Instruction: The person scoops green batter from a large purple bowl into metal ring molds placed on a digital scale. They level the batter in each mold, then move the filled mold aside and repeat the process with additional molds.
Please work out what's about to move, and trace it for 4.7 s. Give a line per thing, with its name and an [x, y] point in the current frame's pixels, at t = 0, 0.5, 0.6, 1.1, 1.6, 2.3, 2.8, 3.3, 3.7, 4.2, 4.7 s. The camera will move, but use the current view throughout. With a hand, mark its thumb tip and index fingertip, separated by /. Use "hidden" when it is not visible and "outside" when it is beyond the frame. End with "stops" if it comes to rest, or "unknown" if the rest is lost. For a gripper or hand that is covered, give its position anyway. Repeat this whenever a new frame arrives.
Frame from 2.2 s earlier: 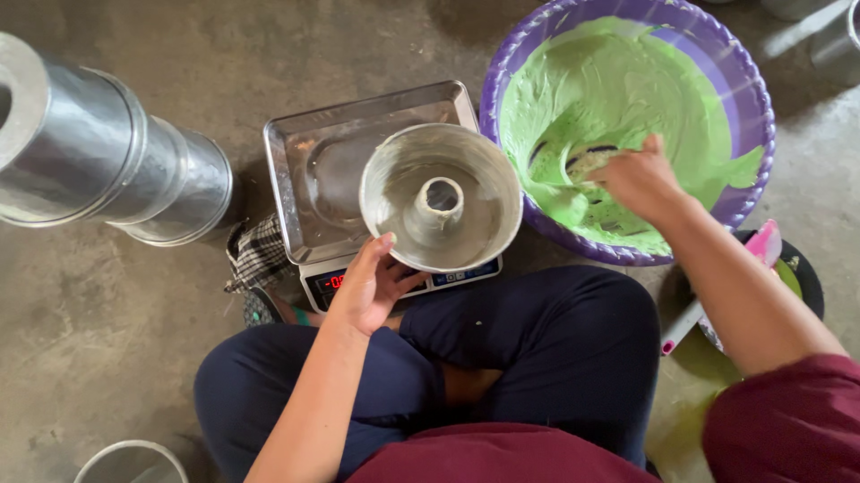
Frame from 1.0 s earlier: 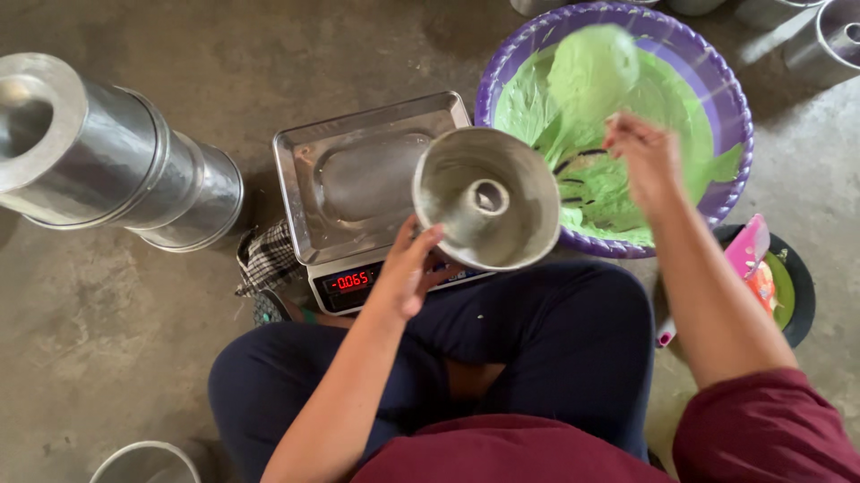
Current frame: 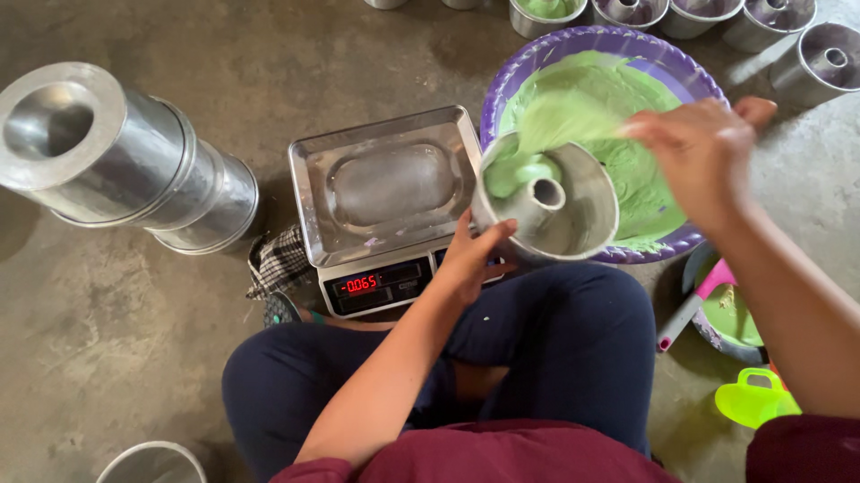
metal ring mold: [546, 196] [457, 173] [444, 171] [434, 171] [515, 189] [524, 192] [439, 176] [440, 182] [456, 186] [441, 193] [471, 190]
white batter spoon: [580, 123] [636, 183] [659, 169] [540, 182] [536, 133] [606, 91] [644, 171] [588, 147] [611, 178] [566, 207] [580, 102]
left hand: [510, 225]/[477, 206] [399, 220]/[414, 214] [386, 221]/[399, 214] [392, 222]/[392, 205] [483, 221]/[460, 218] [475, 219]/[478, 216] [389, 232]/[399, 215] [384, 232]/[397, 223] [408, 236]/[415, 226] [404, 245]/[405, 229] [433, 235]/[430, 226]
right hand: [646, 127]/[638, 131] [664, 193]/[655, 193] [688, 183]/[673, 179] [556, 192]/[546, 199] [589, 124]/[587, 125] [639, 129]/[631, 130] [674, 182]/[669, 179] [633, 157]/[610, 146] [636, 179]/[633, 185] [597, 209]/[602, 209] [598, 141]/[595, 144]

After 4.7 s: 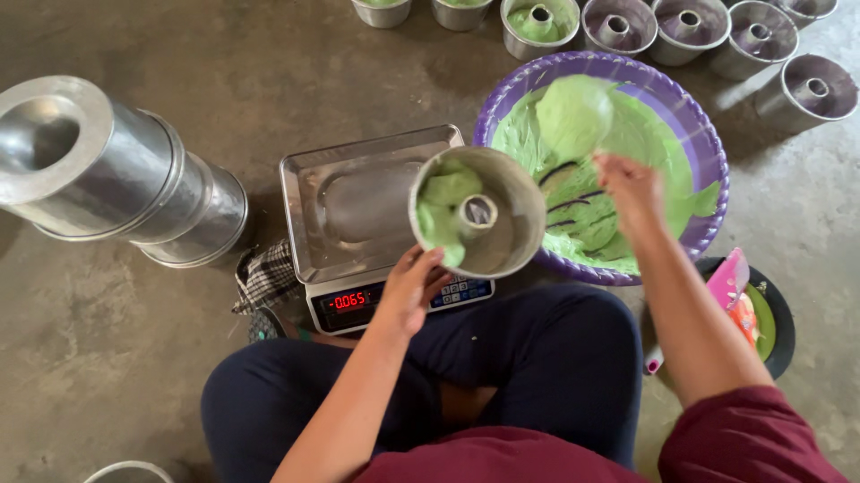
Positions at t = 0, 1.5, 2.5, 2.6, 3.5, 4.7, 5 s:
metal ring mold: [477, 212] [387, 201] stops
white batter spoon: [582, 127] [606, 79] [564, 196] [540, 179] [524, 160] [393, 192] [375, 208]
left hand: [437, 253]/[433, 244] [433, 280]/[431, 269] [391, 267]/[388, 258] [375, 256]/[370, 247] [443, 262]/[444, 256] [325, 230]/[329, 221] [354, 222]/[343, 208]
right hand: [599, 166]/[596, 169] [612, 141]/[614, 119] [589, 196]/[586, 196] [568, 186]/[562, 182] [546, 197]/[536, 187] [413, 172]/[414, 165] [379, 194]/[381, 190]

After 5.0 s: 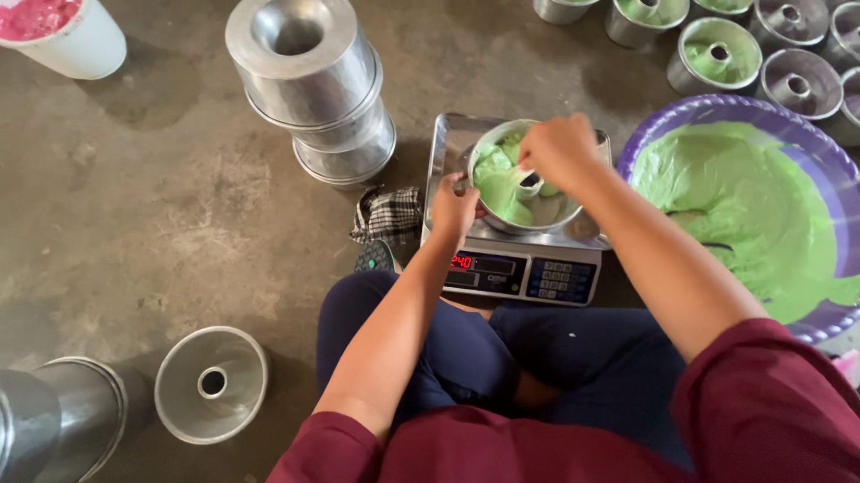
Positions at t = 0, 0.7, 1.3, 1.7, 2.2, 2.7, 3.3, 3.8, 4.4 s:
metal ring mold: [527, 177] [528, 186] [512, 176] [512, 172] [501, 175] [492, 167] stops
white batter spoon: [512, 180] [490, 156] [483, 137] [482, 151] [485, 147] [477, 146] [534, 179] outside [687, 267]
left hand: [475, 188]/[465, 173] [476, 179]/[474, 170] [459, 180]/[452, 171] [457, 165]/[449, 159] [451, 169]/[437, 158] [443, 164]/[432, 150] [513, 217]/[518, 217] [598, 252]/[605, 251] [605, 269]/[606, 266]
right hand: [521, 168]/[524, 165] [503, 139]/[506, 126] [493, 116]/[510, 100] [494, 154]/[490, 143] [508, 141]/[508, 133] [501, 145]/[500, 144] [563, 194]/[566, 202] outside [715, 267]/[706, 262]

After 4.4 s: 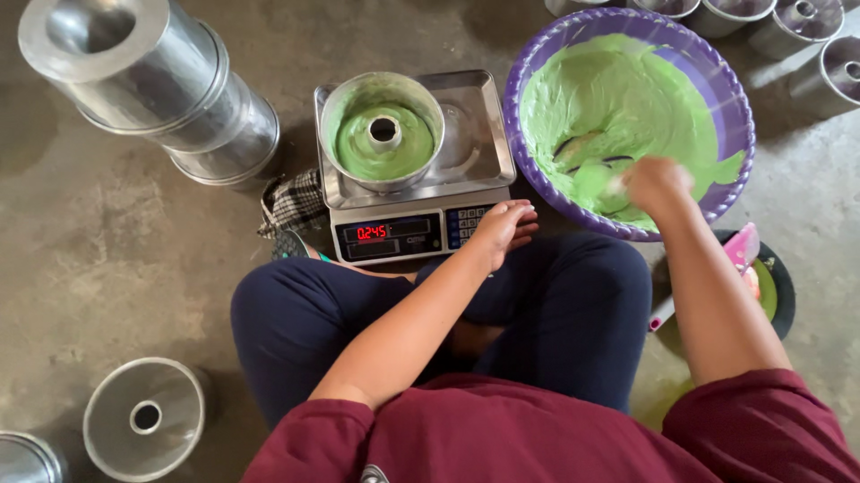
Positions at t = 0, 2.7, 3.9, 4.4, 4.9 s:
white batter spoon: [605, 188] [458, 16] [592, 92] [570, 180] [579, 181]
metal ring mold: hidden hidden [414, 135] [462, 149] [471, 153]
left hand: [526, 208]/[528, 205] [192, 84]/outside [371, 159]/[379, 167] [404, 172]/[419, 176] [413, 175]/[424, 177]
right hand: [628, 181]/[621, 178] [469, 79]/[461, 81] [603, 141]/[602, 134] [614, 171]/[596, 168] [617, 174]/[603, 176]

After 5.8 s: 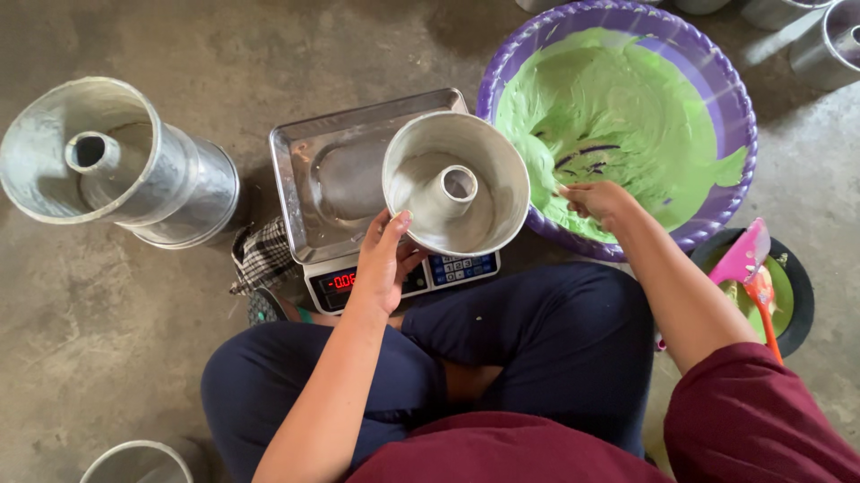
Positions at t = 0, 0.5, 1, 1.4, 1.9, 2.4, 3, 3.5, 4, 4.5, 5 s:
white batter spoon: [548, 185] [589, 83] [583, 100] [607, 86] [631, 185] [553, 140] [576, 91] [596, 77] [639, 146] [609, 126] [584, 181]
metal ring mold: [456, 184] [544, 175] [561, 170] [553, 175] [479, 145] [466, 156] [539, 157] [549, 158] [488, 155] [476, 152] [491, 152]
left hand: [405, 216]/[402, 205] [494, 186]/[483, 192] [505, 183]/[488, 186] [505, 195]/[487, 191] [422, 185]/[432, 180] [416, 196]/[415, 187] [504, 187]/[480, 188] [508, 191]/[493, 195] [445, 203]/[444, 189] [430, 199]/[433, 185] [440, 193]/[448, 186]
right hand: [562, 190]/[561, 192] [660, 104]/[650, 94] [684, 104]/[663, 106] [662, 118]/[659, 118] [645, 192]/[652, 186] [564, 173]/[560, 173] [642, 97]/[634, 89] [641, 112]/[639, 104] [661, 173]/[651, 165] [647, 140]/[625, 127] [619, 183]/[597, 178]

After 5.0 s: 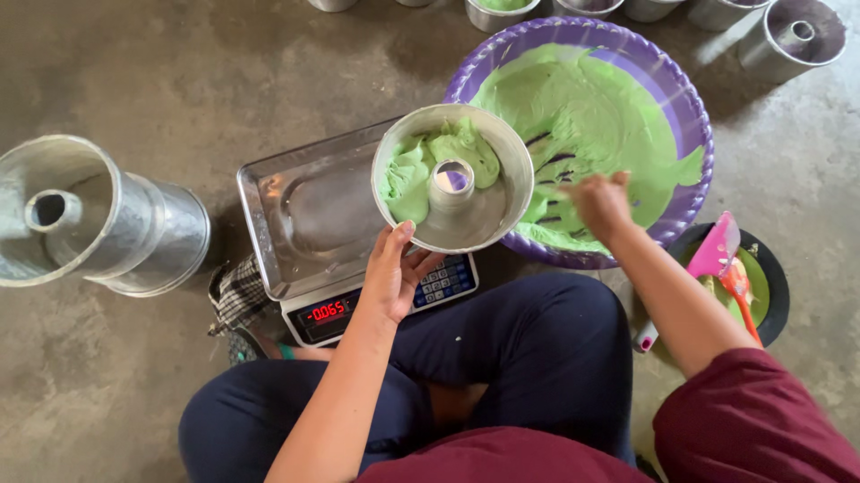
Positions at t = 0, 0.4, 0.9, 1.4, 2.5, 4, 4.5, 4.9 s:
white batter spoon: [554, 192] [541, 205] [550, 98] [480, 130] [579, 212] [507, 169] [471, 117] [347, 227]
metal ring mold: [451, 178] [429, 184] [448, 204] [421, 214] [291, 242] [291, 242] [291, 242] [318, 224]
left hand: [404, 224]/[414, 214] [388, 228]/[399, 222] [420, 234]/[423, 234] [430, 235]/[438, 232] [431, 273]/[436, 266] [339, 265]/[342, 260] [286, 257]/[290, 251] [333, 226]/[326, 216]
right hand: [587, 192]/[566, 188] [572, 205]/[571, 203] [589, 142]/[583, 135] [524, 133]/[527, 132] [608, 195]/[611, 192] [540, 165]/[541, 171] [499, 174]/[494, 164] [366, 210]/[366, 212]

